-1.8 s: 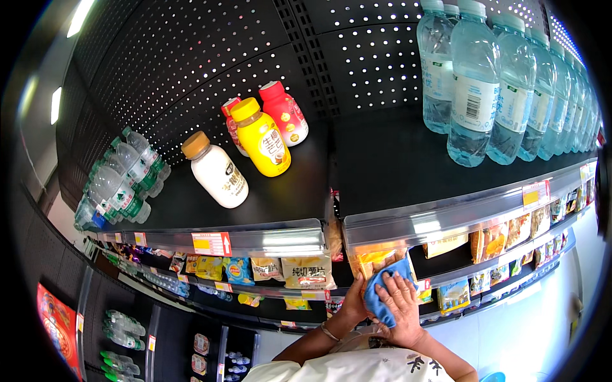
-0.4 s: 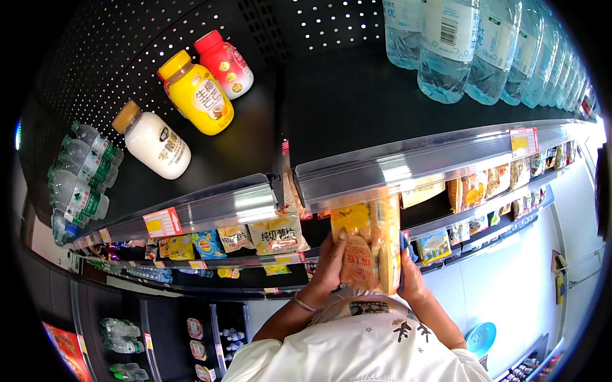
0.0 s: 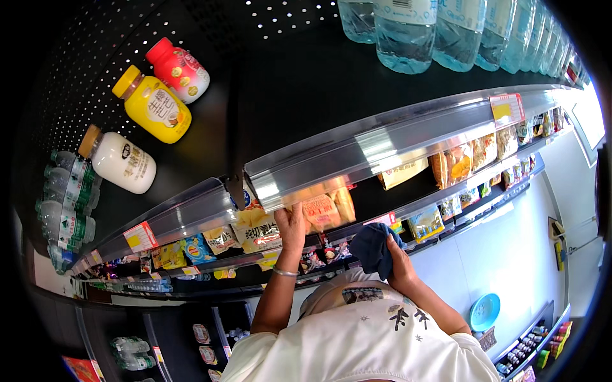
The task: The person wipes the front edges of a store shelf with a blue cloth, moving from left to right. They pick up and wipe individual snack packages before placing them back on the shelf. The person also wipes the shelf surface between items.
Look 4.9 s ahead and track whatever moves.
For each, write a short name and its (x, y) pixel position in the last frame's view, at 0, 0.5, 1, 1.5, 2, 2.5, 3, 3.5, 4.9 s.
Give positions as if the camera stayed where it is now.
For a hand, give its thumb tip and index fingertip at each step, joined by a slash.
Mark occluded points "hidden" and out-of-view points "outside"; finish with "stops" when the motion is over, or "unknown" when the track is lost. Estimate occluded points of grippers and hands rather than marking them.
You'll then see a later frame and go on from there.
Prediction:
blue cloth: (371, 248) (366, 248) (383, 239) (423, 228) (425, 223) (458, 179) (427, 179) (401, 190) (439, 199)
pale yellow and gold snack pouch: (403, 172) (403, 172) (403, 172) (403, 172) (405, 171) (417, 183) (418, 207) (420, 209) (423, 196)
left hand: (297, 198)/(293, 187) (306, 207)/(281, 193) (376, 197)/(360, 173) (373, 163)/(373, 165) (378, 165)/(376, 162) (395, 176)/(389, 174) (415, 218)/(400, 205) (401, 226)/(387, 211) (398, 209)/(375, 187)
right hand: (390, 236)/(373, 232) (382, 236)/(365, 236) (398, 229)/(381, 227) (438, 214)/(418, 217) (440, 208)/(422, 213) (449, 191)/(448, 165) (417, 189)/(429, 154) (397, 216)/(397, 178) (435, 206)/(430, 183)

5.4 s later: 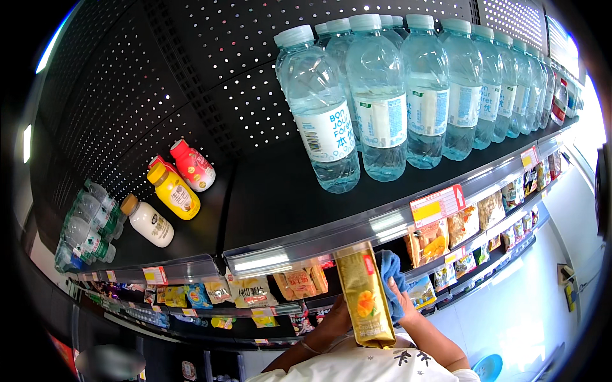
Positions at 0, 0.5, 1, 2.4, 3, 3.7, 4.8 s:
blue cloth: (392, 282) (376, 300) (386, 319) (384, 308) (384, 307) (381, 310) (375, 317)
pale yellow and gold snack pouch: (364, 296) (346, 287) (355, 287) hidden (358, 253) (364, 250) (359, 227)
left hand: (367, 301)/(369, 284) (324, 277)/(338, 271) (336, 282)/(338, 265) (337, 237)/(332, 232) (338, 239)/(334, 234) (344, 243)/(337, 238) (340, 241)/(337, 234)
right hand: (388, 281)/(377, 273) (370, 299)/(359, 295) (377, 298)/(359, 300) (398, 302)/(383, 303) (397, 302)/(383, 302) (391, 305)/(379, 309) (379, 309)/(369, 313)

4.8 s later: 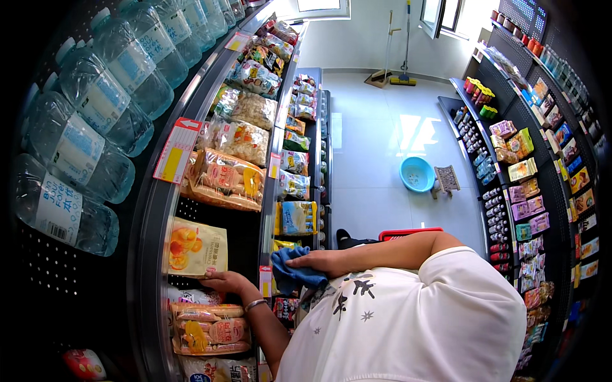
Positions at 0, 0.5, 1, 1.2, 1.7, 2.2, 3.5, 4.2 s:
blue cloth: (295, 270) (284, 244) (287, 193) (287, 189) (295, 196) (290, 206) (243, 171) (257, 146)
pale yellow and gold snack pouch: (197, 248) (202, 246) (206, 242) (205, 222) stops
orange Swiss roll package with mango picture: (225, 180) (225, 180) (225, 180) (225, 180) (231, 181) (231, 183) (266, 184) (260, 179)
left hand: (205, 274)/(199, 273) (208, 278)/(200, 277) (210, 279)/(199, 295) (222, 241)/(201, 263) (238, 202)/(229, 209) (242, 201)/(235, 209) (287, 198)/(273, 200) (265, 211)/(254, 204)
right hand: (286, 264)/(287, 275) (279, 240)/(280, 251) (285, 187)/(281, 198) (285, 181)/(280, 192) (292, 191)/(283, 203) (291, 199)/(279, 210) (252, 178)/(230, 159) (258, 144)/(244, 169)

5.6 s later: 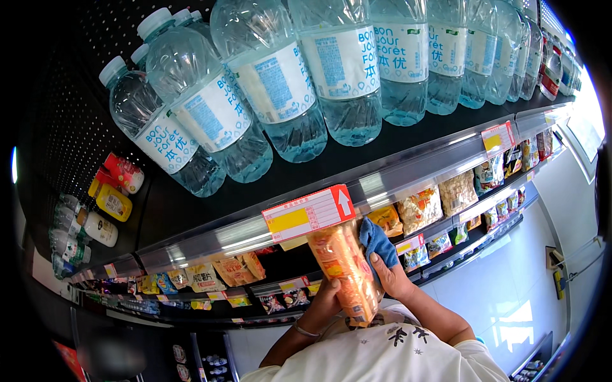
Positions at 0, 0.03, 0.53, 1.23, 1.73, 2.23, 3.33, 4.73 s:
blue cloth: (378, 248) (378, 248) (381, 258) (378, 258) (365, 273) (361, 263) (371, 283) (378, 283)
orange Swiss roll package with mango picture: (345, 270) (342, 270) (338, 257) (330, 257) (335, 260) (332, 275) (322, 265) (298, 250)
left hand: (332, 276)/(351, 260) (326, 275)/(347, 258) (311, 261)/(321, 238) (319, 264)/(315, 236) (309, 250)/(321, 238) (314, 257)/(337, 247) (312, 272)/(304, 255) (361, 242)/(347, 220)
right hand: (371, 257)/(364, 240) (371, 258)/(364, 241) (371, 264)/(370, 244) (365, 268)/(366, 244) (358, 280)/(357, 252) (353, 263)/(350, 246) (365, 287)/(362, 275) (375, 293)/(372, 288)

